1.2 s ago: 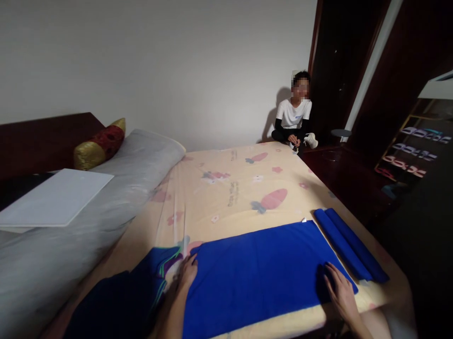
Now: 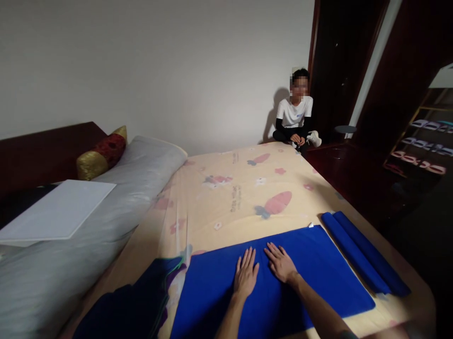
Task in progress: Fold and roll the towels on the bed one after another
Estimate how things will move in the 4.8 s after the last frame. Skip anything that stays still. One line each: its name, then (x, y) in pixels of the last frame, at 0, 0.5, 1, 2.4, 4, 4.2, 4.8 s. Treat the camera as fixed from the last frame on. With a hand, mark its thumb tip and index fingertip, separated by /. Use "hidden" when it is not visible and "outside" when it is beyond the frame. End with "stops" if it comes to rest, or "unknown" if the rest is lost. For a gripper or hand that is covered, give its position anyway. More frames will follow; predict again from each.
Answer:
blue towel with white tag: (268, 282) (268, 282) (268, 282) (268, 282) (275, 273) (275, 271) (274, 276)
left hand: (256, 263)/(255, 249) (229, 266)/(225, 253) (213, 309)/(206, 292) (265, 279)/(267, 261) (261, 245)/(261, 239) (258, 239)/(260, 235) (258, 238)/(260, 239)
right hand: (270, 262)/(264, 248) (293, 251)/(294, 239) (329, 277)/(329, 258) (280, 279)/(271, 263) unknown

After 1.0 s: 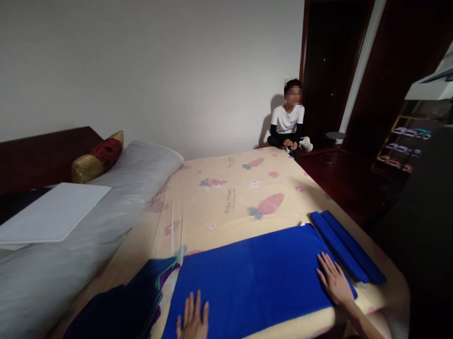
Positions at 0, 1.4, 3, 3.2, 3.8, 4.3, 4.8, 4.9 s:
blue towel with white tag: (255, 281) (255, 281) (264, 269) (265, 267) (263, 271) (240, 245) (226, 295) (232, 300)
left hand: (205, 307)/(199, 291) (256, 276)/(257, 258) (252, 243)/(253, 239) (250, 238)/(252, 235) (250, 237)/(251, 238) (185, 225)/(186, 226) (149, 256)/(153, 248) (161, 255)/(166, 244)
right hand: (315, 271)/(316, 254) (269, 275)/(261, 260) unknown

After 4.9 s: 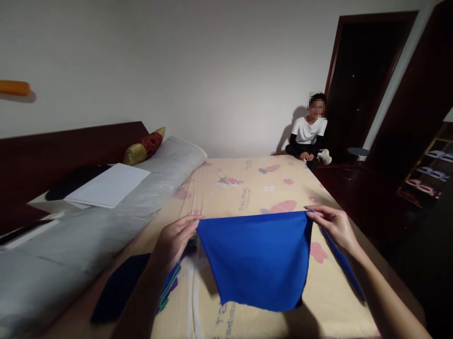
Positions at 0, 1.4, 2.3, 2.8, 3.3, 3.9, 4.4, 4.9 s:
blue towel with white tag: (256, 259) (271, 272) (271, 270) (270, 270) (271, 269) (270, 269) (269, 264) (270, 272)
left hand: (200, 223)/(201, 218) (238, 325)/(235, 323) (259, 294)/(260, 274) (249, 291)/(248, 272) (260, 261)/(259, 247) (254, 242)/(251, 232) (262, 265)/(265, 250) (248, 308)/(255, 290)
right hand: (307, 214)/(305, 210) (314, 305)/(318, 311) (288, 296)/(286, 276) (296, 288)/(297, 269) (280, 261)/(279, 248) (278, 241)/(279, 231) (273, 263)/(272, 249) (305, 310)/(297, 292)

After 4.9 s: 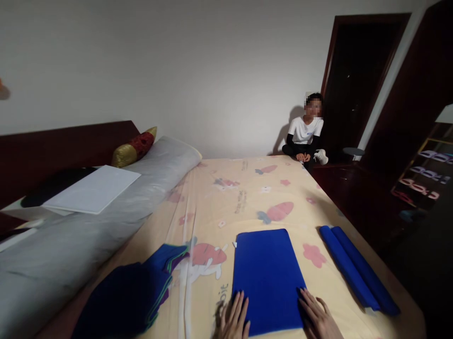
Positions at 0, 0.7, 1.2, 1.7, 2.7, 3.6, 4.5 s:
right hand: (304, 318)/(296, 300) (311, 336)/(303, 320) (315, 323)/(305, 316) unknown

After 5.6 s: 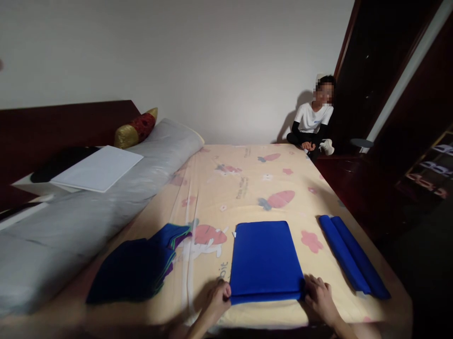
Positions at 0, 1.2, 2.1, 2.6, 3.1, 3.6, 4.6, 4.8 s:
left hand: (222, 301)/(229, 298) (247, 294)/(252, 286) (260, 302)/(267, 285) (263, 304)/(271, 286) (235, 301)/(243, 286) (235, 293)/(245, 285) (233, 293)/(242, 277) (249, 296)/(259, 279)
right hand: (309, 294)/(303, 286) (292, 286)/(290, 287) (278, 300)/(270, 287) (276, 302)/(268, 284) (304, 299)/(293, 281) (302, 291)/(293, 284) (299, 289)/(290, 275) (284, 293)/(274, 278)

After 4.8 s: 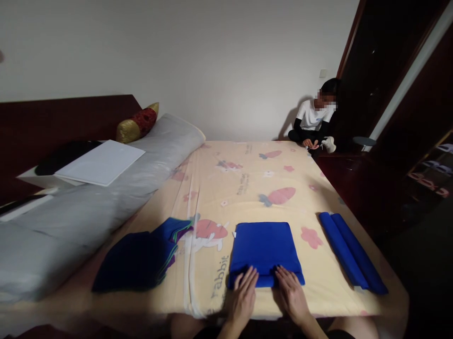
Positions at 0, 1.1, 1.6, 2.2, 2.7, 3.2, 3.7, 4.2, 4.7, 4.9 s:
left hand: (249, 289)/(259, 272) (238, 286)/(246, 274) (245, 281)/(251, 269) (237, 280)/(244, 265) (249, 279)/(252, 263) (265, 282)/(271, 265) (253, 278)/(260, 262) (243, 270)/(242, 256) (234, 288)/(242, 271) (235, 278)/(244, 268)
right hand: (283, 286)/(274, 271) (299, 285)/(290, 274) (293, 282)/(284, 270) (294, 278)/(289, 265) (290, 277)/(287, 264) (275, 283)/(272, 267) (284, 281)/(279, 266) (295, 270)/(296, 256) (300, 290)/(291, 273) (298, 278)/(289, 269)

